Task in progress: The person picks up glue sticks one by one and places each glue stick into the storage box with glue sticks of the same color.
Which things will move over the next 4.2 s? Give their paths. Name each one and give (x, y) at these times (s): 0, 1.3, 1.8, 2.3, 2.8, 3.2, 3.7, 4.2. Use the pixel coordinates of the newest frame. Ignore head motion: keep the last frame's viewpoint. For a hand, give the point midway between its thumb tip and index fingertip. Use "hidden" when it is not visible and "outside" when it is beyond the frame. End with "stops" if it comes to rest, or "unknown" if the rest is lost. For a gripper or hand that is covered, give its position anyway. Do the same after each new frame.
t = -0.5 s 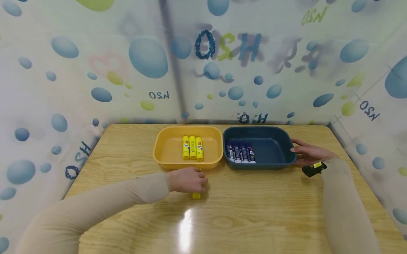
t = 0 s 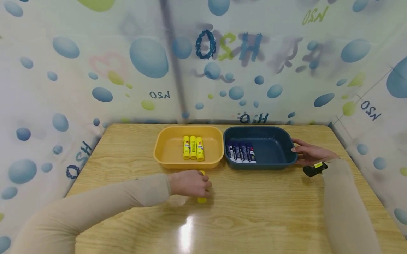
yellow glue stick: (202, 187) (208, 151) (207, 145) (208, 147) (207, 151) (207, 150) (211, 149) (214, 147)
left hand: (200, 194) (204, 157) (203, 149) (206, 150) (205, 152) (205, 146) (203, 141) (190, 137)

